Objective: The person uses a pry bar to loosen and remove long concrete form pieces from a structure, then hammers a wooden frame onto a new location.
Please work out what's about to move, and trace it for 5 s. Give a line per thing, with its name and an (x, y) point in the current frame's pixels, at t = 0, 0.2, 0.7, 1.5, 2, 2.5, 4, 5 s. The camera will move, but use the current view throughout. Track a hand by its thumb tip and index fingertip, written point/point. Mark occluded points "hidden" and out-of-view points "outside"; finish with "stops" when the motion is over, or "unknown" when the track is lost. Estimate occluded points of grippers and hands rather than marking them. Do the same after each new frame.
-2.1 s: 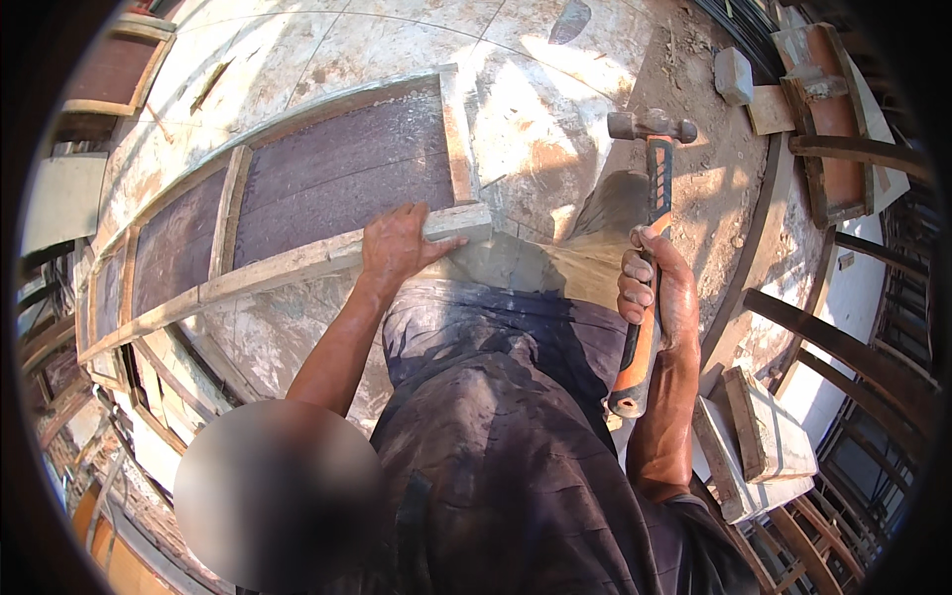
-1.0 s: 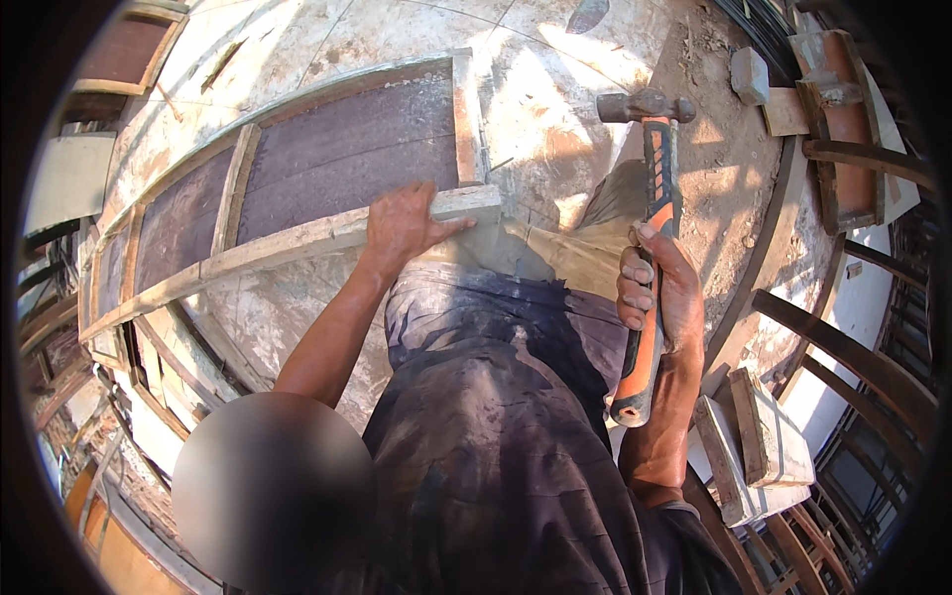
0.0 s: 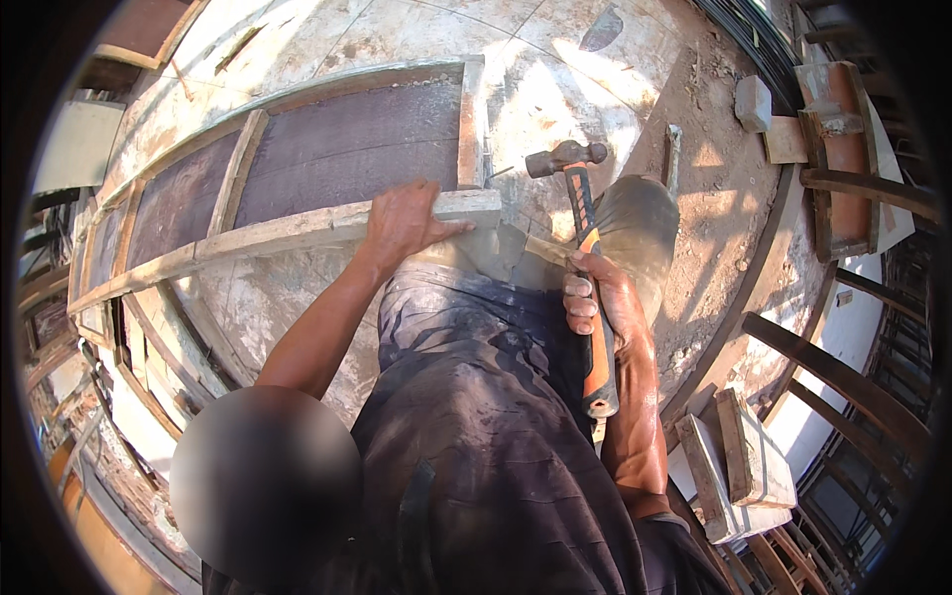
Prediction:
ball-peen hammer with orange and black handle: (591, 256) (679, 246) (603, 261) (654, 220) (589, 182) (544, 186) (527, 208) (520, 199)
long wood-framed plywood form panel: (280, 170) (274, 174) (273, 176) (261, 179) (258, 193) (269, 175) (299, 156) (271, 167)
left hand: (471, 231)/(428, 206) (464, 228)/(421, 204) (467, 230)/(424, 203) (463, 226)/(424, 206) (474, 228)/(441, 202) (474, 225)/(441, 200) (460, 221)/(417, 190) (453, 220)/(414, 191)
right hand: (578, 251)/(579, 261) (678, 224)/(669, 238) (592, 246)/(590, 259) (652, 204)/(642, 214) (575, 180)/(579, 189) (532, 228)/(523, 209) (493, 194)/(491, 188) (496, 144)/(510, 145)

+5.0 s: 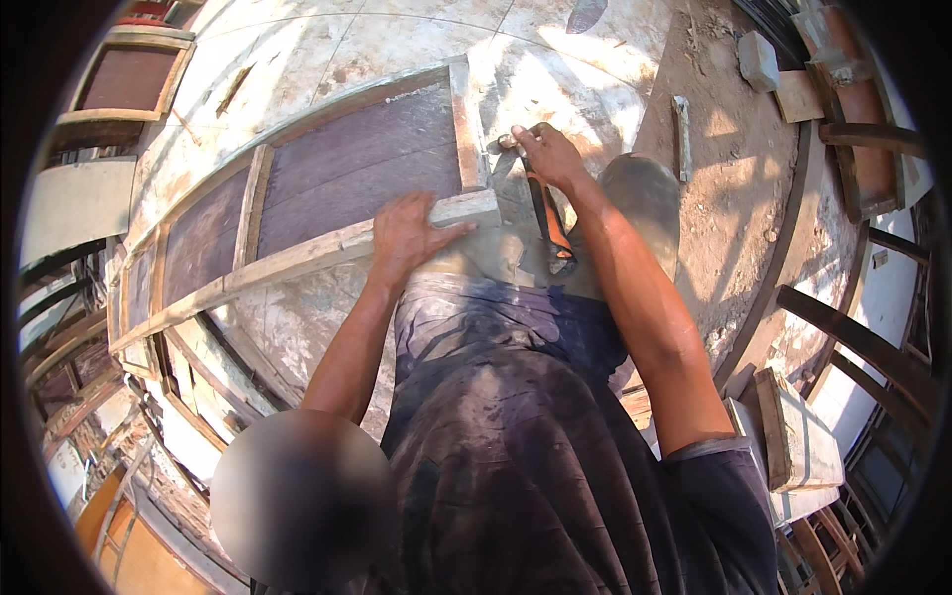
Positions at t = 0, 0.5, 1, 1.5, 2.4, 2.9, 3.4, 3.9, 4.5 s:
ball-peen hammer with orange and black handle: (541, 198) (584, 181) (584, 246) (576, 252) (622, 227) (590, 273) (590, 276) (721, 296) (671, 305)
long wood-framed plywood form panel: (290, 196) (298, 187) (295, 191) (300, 191) (289, 193) (299, 190) (303, 187) (268, 193) (140, 381)
left hand: (473, 228)/(433, 202) (511, 229)/(487, 166) (507, 227)/(480, 170) (509, 233)/(482, 174) (502, 228)/(458, 163) (492, 230)/(456, 164) (492, 228)/(457, 183) (461, 256)/(411, 211) outside/(143, 560)
right hand: (510, 146)/(527, 144) (555, 145)/(552, 150) (569, 206)/(573, 229) (580, 200)/(579, 218) (608, 172)/(612, 191) (574, 234)/(581, 244) (570, 249)/(576, 252) (718, 264)/(720, 278) (671, 293)/(678, 294)

